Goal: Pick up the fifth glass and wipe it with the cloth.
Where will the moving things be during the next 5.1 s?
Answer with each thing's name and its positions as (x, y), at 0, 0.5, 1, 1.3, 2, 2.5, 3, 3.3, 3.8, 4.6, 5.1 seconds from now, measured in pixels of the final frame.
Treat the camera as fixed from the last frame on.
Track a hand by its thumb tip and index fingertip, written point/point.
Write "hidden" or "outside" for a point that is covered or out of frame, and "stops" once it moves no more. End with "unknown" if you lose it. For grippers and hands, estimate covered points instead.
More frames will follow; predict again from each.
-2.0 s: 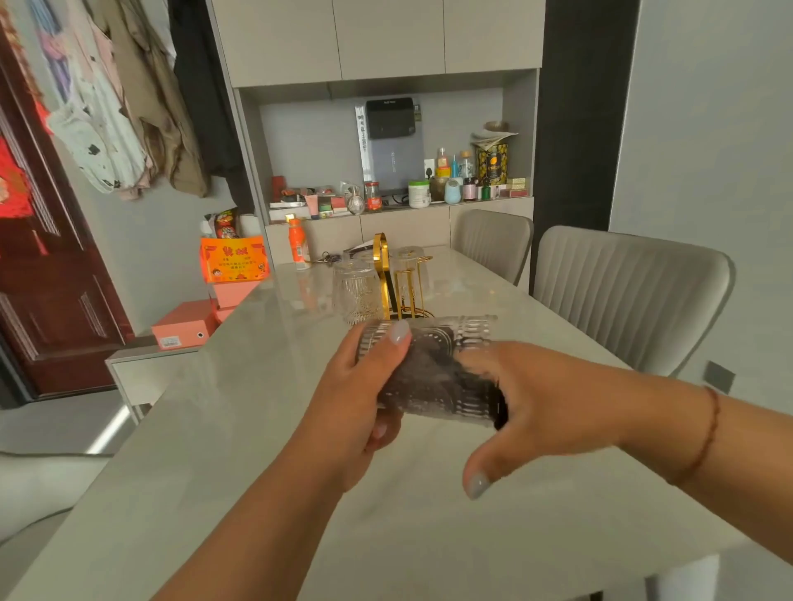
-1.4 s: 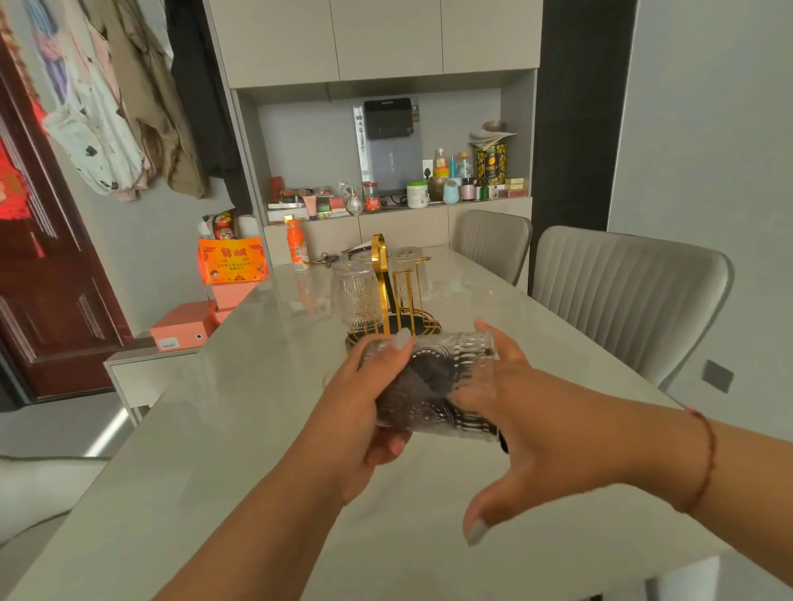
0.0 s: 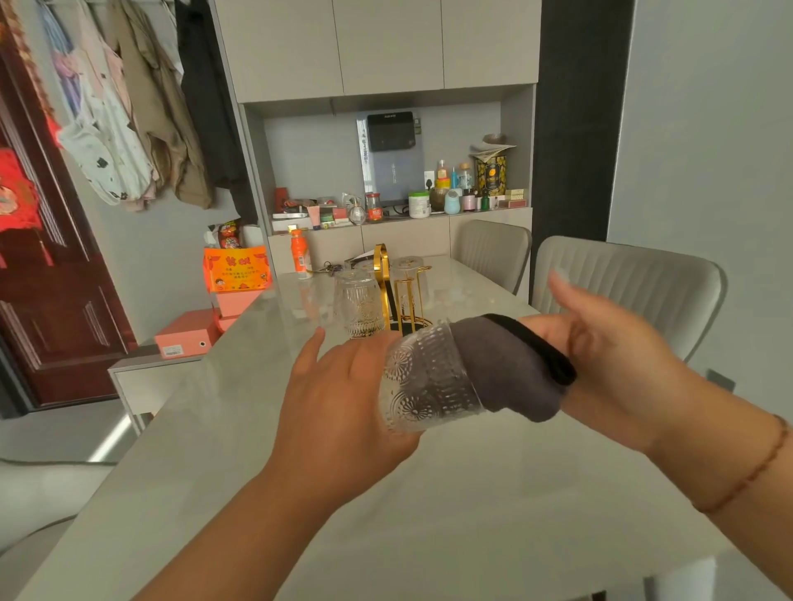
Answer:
clear patterned glass: (419, 382) (426, 381) (446, 398) (443, 384) (447, 374) (456, 383) (468, 391) (416, 344) (425, 339) (427, 351) (411, 344)
dark gray cloth: (496, 366) (452, 371) (462, 355) (455, 349) (454, 344) (461, 344) (497, 320) (529, 350) (471, 430) (500, 390) (502, 415)
left hand: (428, 427)/(405, 338) (439, 432)/(409, 365) (450, 416)/(496, 403) (512, 434)/(448, 358) (493, 432)/(474, 364) (526, 418)/(479, 344) (482, 414)/(513, 391) (455, 367)/(427, 311) (477, 380)/(424, 322) (479, 401)/(428, 325) (459, 381)/(402, 300)
right hand: (541, 274)/(483, 363) (465, 301)/(475, 362) (455, 294)/(468, 336) (429, 288)/(468, 330) (417, 292)/(465, 324) (430, 296)/(465, 330) (525, 261)/(496, 282) (577, 312)/(540, 313) (510, 391)/(473, 368) (543, 367)/(481, 353) (549, 377)/(506, 363)

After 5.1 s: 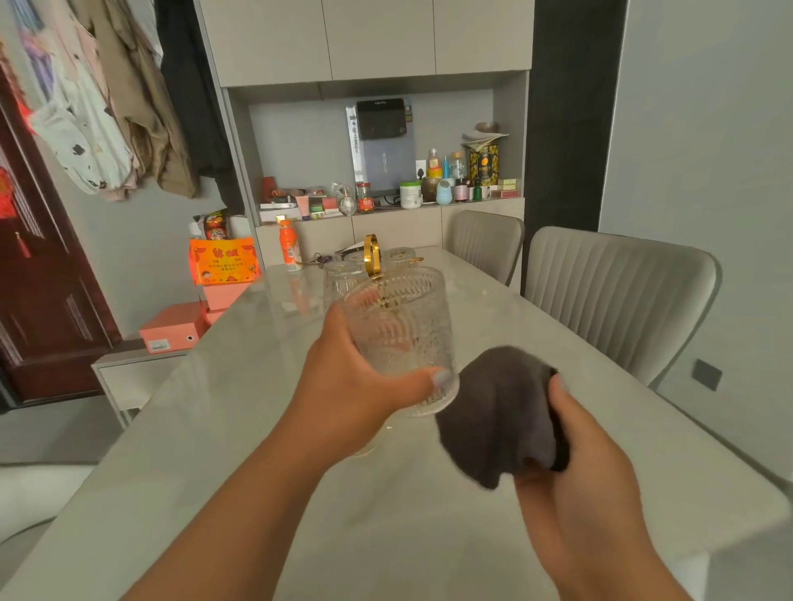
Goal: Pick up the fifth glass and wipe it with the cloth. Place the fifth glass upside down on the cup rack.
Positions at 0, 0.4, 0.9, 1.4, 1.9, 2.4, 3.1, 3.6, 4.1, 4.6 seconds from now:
clear patterned glass: (403, 341) (452, 392) (470, 328) (434, 235) (419, 222) (419, 249) (422, 281) stops
dark gray cloth: (499, 415) (489, 336) (521, 310) (501, 329) (484, 337) (484, 345) (473, 352) (471, 361) (471, 363) (467, 366)
left hand: (454, 380)/(394, 294) (460, 414)/(470, 379) (482, 346)/(442, 319) (444, 241)/(399, 204) (440, 215)/(409, 192) (440, 236)/(407, 235) (442, 263)/(408, 267) (429, 241)/(397, 239) (333, 310)/(322, 321) (377, 421)/(344, 378)
right hand: (548, 375)/(503, 360) (528, 306)/(499, 353) (553, 275)/(531, 334) (543, 288)/(503, 297) (522, 299)/(489, 305) (517, 306)/(489, 314) (511, 310)/(480, 321) (503, 318)/(475, 328) (501, 321)/(480, 330) (497, 322)/(475, 332)

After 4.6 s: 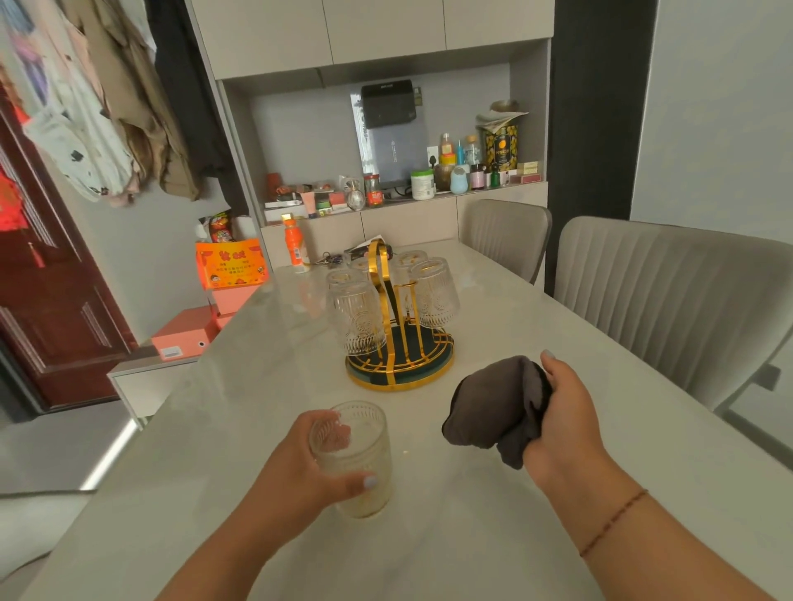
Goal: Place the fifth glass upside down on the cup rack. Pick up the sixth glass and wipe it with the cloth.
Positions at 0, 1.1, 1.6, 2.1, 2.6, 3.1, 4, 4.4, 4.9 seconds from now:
clear patterned glass: (354, 460) (365, 407) (400, 410) (420, 418) (427, 425) (416, 427) (423, 414) (410, 411) (406, 403)
dark gray cloth: (498, 406) (398, 392) (444, 403) (455, 415) (456, 413) (451, 406) (458, 418) (450, 400) (443, 405)
left hand: (385, 489)/(347, 421) (367, 356)/(382, 368) (358, 364)/(367, 366) (400, 370)/(412, 361) (429, 399)/(430, 369) (441, 421)/(418, 376) (423, 390)/(412, 369) (435, 405)/(408, 372) (393, 378)/(405, 375)
right hand: (534, 350)/(506, 362) (384, 425)/(366, 372) (434, 383)/(421, 358) (464, 382)/(425, 366) (465, 377)/(429, 362) (457, 395)/(435, 357) (461, 380)/(439, 348) (438, 407)/(436, 344) (434, 413)/(434, 350)

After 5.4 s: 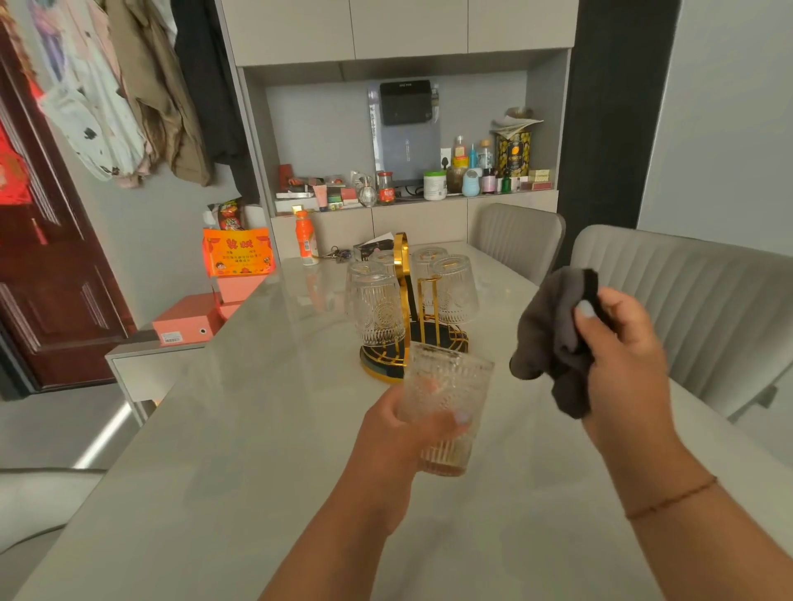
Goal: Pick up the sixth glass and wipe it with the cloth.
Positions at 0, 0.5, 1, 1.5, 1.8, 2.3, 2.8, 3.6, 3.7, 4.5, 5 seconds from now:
clear patterned glass: (442, 409) (441, 429) (445, 395) (434, 397) (433, 396) (422, 429) (443, 418) (431, 424) (425, 430) (444, 421) (461, 402)
dark gray cloth: (558, 337) (468, 383) (455, 391) (428, 398) (434, 399) (418, 426) (440, 418) (428, 423) (421, 429) (438, 419) (454, 400)
left hand: (472, 425)/(454, 379) (457, 460)/(464, 415) (409, 362)/(467, 413) (402, 363)/(436, 405) (428, 390)/(426, 371) (392, 363)/(409, 417) (420, 396)/(422, 364) (384, 354)/(416, 399) (393, 364)/(418, 426) (409, 366)/(425, 414) (468, 445)/(427, 336)
right hand: (573, 301)/(573, 283) (482, 490)/(456, 447) (444, 448)/(429, 405) (446, 480)/(413, 420) (456, 471)/(410, 411) (413, 544)/(375, 433) (434, 503)/(400, 428) (413, 550)/(379, 430) (407, 550)/(380, 432) (415, 542)/(384, 426) (469, 428)/(434, 421)

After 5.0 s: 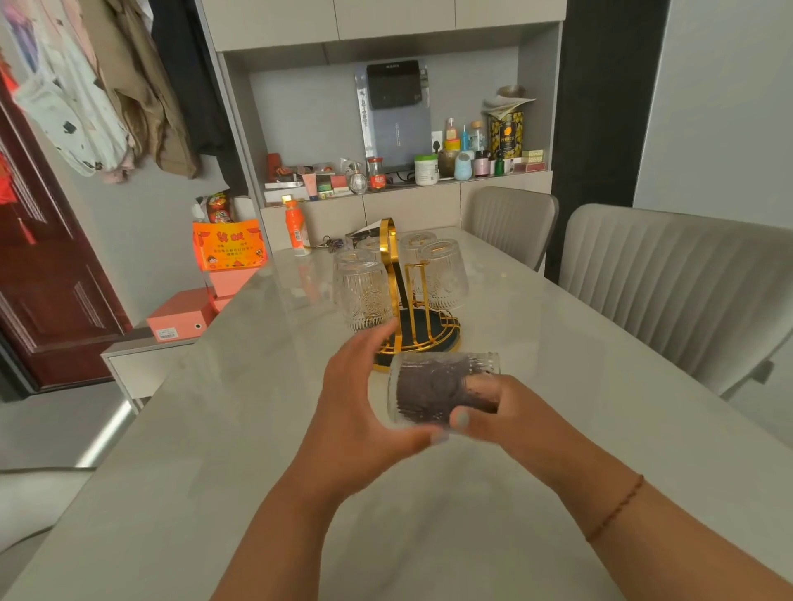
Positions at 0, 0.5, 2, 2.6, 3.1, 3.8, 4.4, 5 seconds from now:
clear patterned glass: (444, 389) (424, 384) (453, 415) (464, 431) (469, 432) (466, 439) (380, 370) (391, 358)
dark gray cloth: (436, 388) (446, 375) (475, 374) (485, 386) (479, 389) (479, 385) (509, 357) (464, 390)
left hand: (453, 432)/(409, 323) (412, 434)/(404, 346) (463, 433)/(512, 425) (495, 464)/(515, 425) (506, 462)/(498, 422) (493, 446)/(498, 417) (402, 377)/(399, 338) (446, 393)/(393, 331)
right hand: (449, 416)/(419, 409) (461, 373)/(434, 368) (480, 379)/(464, 374) (485, 378)/(484, 392) (469, 381)/(484, 397) (482, 364)/(480, 391) (545, 326)/(507, 319) (477, 360)/(428, 356)

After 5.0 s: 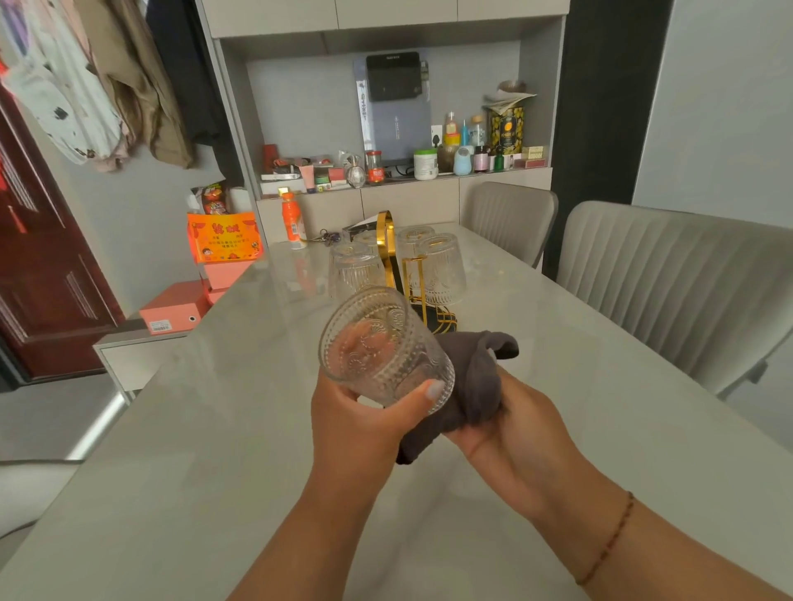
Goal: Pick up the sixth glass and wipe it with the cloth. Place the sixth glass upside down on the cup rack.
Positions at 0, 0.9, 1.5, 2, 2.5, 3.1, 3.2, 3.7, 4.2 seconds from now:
clear patterned glass: (387, 353) (396, 356) (424, 406) (452, 365) (424, 245) (418, 236) (416, 237) (416, 261) (418, 289)
dark gray cloth: (461, 387) (459, 395) (491, 351) (509, 346) (512, 363) (507, 368) (508, 369) (497, 375) (492, 379)
left hand: (442, 389)/(389, 326) (440, 397)/(380, 331) (443, 423)/(442, 383) (462, 401)/(419, 366) (439, 230)/(385, 190) (442, 213)/(402, 190) (440, 210)/(397, 189) (440, 234)/(402, 214) (447, 261)/(412, 240)
right hand: (475, 356)/(425, 351) (472, 363)/(426, 359) (479, 371)/(470, 331) (492, 339)/(496, 332) (540, 324)/(522, 317) (534, 330)/(513, 321) (533, 330)/(511, 320) (521, 337)/(498, 331) (515, 343)/(495, 335)

